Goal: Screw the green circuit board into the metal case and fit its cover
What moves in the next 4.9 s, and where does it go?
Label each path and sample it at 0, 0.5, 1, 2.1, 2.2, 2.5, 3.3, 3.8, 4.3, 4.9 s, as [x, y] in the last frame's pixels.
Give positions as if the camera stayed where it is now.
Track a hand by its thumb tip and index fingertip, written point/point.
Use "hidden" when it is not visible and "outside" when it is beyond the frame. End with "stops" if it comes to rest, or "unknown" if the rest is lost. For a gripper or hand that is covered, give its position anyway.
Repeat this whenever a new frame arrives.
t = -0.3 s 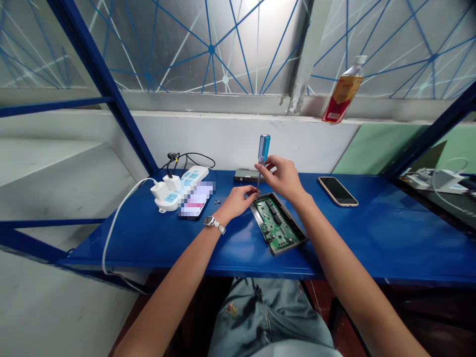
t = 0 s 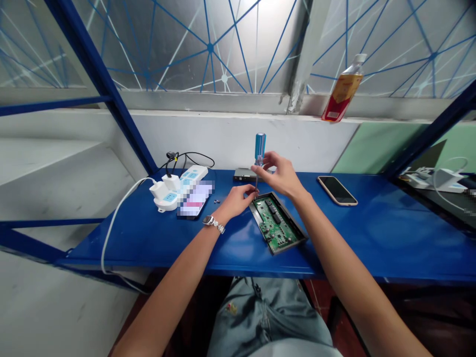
right hand: [252, 167]/[259, 165] [252, 165]/[261, 171] [252, 166]/[262, 168] [254, 166]/[260, 163] [254, 167]/[260, 165] [256, 165]/[257, 165] [256, 174]/[262, 176] [256, 176]/[256, 178] [255, 176]/[255, 177] [254, 179]/[255, 181]

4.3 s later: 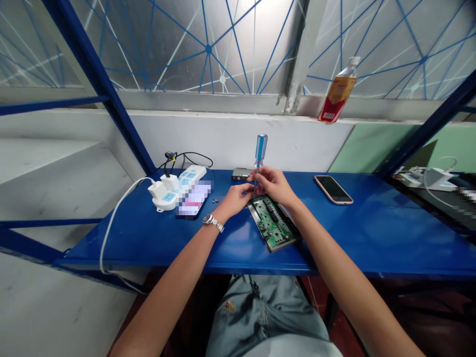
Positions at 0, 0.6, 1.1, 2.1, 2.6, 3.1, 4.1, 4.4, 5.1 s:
blue-handled screwdriver: [259, 162] [257, 161] [258, 162] [258, 160] [285, 154] [294, 161] [299, 166] [300, 166] [296, 168]
left hand: [255, 192]/[258, 195] [259, 193]/[256, 188] [253, 192]/[257, 194] [255, 192]/[257, 193] [254, 191]/[253, 188] [252, 189]/[253, 189] [219, 197]/[222, 198] [221, 201]/[223, 201] [220, 200]/[225, 203]
right hand: [253, 175]/[253, 176] [252, 178]/[252, 181] [251, 179]/[252, 175] [252, 179]/[253, 180] [270, 164]/[270, 169] [279, 162]/[280, 168] [281, 167]/[285, 173] [279, 169]/[283, 173] [276, 171]/[280, 175]

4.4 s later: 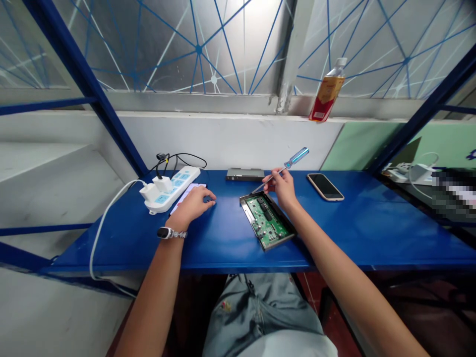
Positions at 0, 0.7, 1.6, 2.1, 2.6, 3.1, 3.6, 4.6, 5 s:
blue-handled screwdriver: [287, 166] [283, 167] [296, 174] [290, 192] [285, 189] stops
green circuit board: [266, 221] [266, 221] [266, 221] [266, 221] [263, 209] [259, 212] [241, 207] [252, 193] [249, 194]
open metal case tray: [268, 221] [268, 221] [268, 221] [266, 210] [264, 210] [264, 213] stops
left hand: [214, 202]/[216, 201] [213, 201]/[219, 203] [231, 195]/[232, 192] [251, 186]/[251, 189] [244, 189]/[248, 190] [247, 190]/[249, 191] [231, 174]/[224, 190] [228, 165]/[227, 182] [225, 164]/[226, 181]
right hand: [270, 169]/[274, 173] [268, 171]/[272, 174] [287, 174]/[285, 184] [289, 199]/[291, 201] [267, 203]/[274, 206] [258, 208]/[261, 211] [241, 204]/[248, 209] [266, 211]/[264, 205] [265, 215]/[260, 205]

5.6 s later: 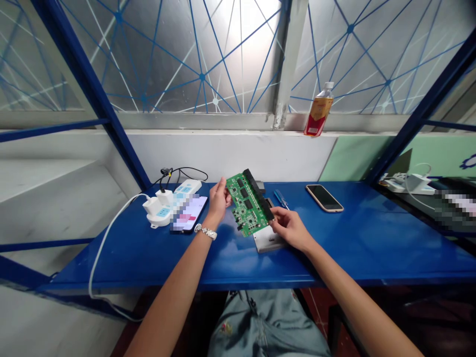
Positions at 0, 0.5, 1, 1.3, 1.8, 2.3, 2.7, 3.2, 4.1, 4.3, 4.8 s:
green circuit board: [249, 203] [249, 199] [250, 200] [244, 205] [243, 207] [246, 209] [244, 209] [241, 210] [246, 210] [245, 208] [248, 204]
left hand: [226, 176]/[226, 191] [222, 177]/[230, 191] [218, 184]/[225, 196] [220, 186]/[225, 198] [221, 186]/[227, 199] [226, 191]/[230, 201] [223, 188]/[228, 200] [221, 187]/[227, 201] [227, 192]/[230, 200] [224, 187]/[228, 199] [225, 189]/[231, 191]
right hand: [267, 222]/[264, 216] [272, 222]/[265, 213] [274, 211]/[268, 209] [274, 217]/[265, 209] [273, 219]/[265, 213] [272, 222]/[266, 217] [274, 222]/[264, 216] [270, 225]/[264, 218] [270, 222]/[268, 218] [270, 221]/[268, 214] [276, 212]/[273, 205]

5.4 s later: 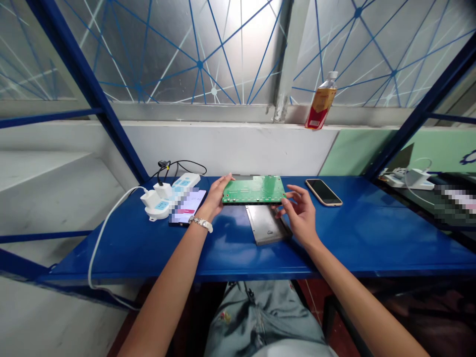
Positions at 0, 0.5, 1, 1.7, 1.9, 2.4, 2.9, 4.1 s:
green circuit board: [253, 189] [255, 192] [254, 191] [250, 201] [246, 205] [240, 209] [225, 215] [244, 198]
left hand: [233, 174]/[232, 181] [235, 178]/[233, 190] [232, 181]/[231, 187] [234, 178]/[237, 178] [232, 176]/[237, 176] [230, 172]/[230, 185] [223, 170]/[222, 189] [238, 178]/[242, 172]
right hand: [284, 199]/[289, 188] [279, 210]/[284, 194] [278, 205]/[278, 197] [273, 215]/[268, 213] [271, 221]/[263, 221] [261, 238]/[251, 242] [238, 256]/[234, 240] [250, 211]/[252, 208]

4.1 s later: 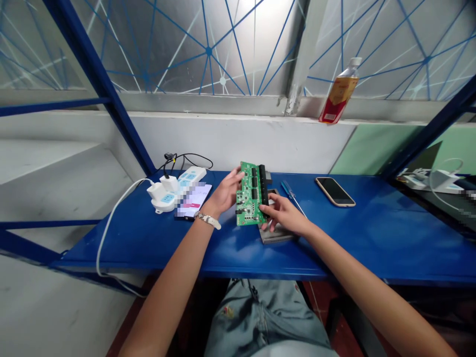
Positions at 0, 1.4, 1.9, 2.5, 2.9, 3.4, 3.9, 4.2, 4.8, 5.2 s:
green circuit board: [251, 194] [259, 195] [262, 190] [261, 196] [257, 198] [258, 194] [260, 189] [259, 192] [267, 202] [264, 197]
left hand: [245, 174]/[249, 167] [257, 191]/[261, 181] [250, 192]/[247, 191] [253, 193]/[252, 189] [254, 192]/[252, 188] [253, 188]/[251, 185] [248, 186]/[246, 183] [249, 187]/[246, 186] [253, 195]/[250, 200] [251, 192]/[247, 194]
right hand: [257, 208]/[259, 205] [261, 205]/[260, 201] [273, 197]/[277, 186] [256, 227]/[265, 191] [254, 237]/[260, 193] [259, 227]/[263, 192] [270, 202]/[267, 194] [272, 198]/[267, 194] [274, 194]/[271, 186] [272, 198]/[273, 195]

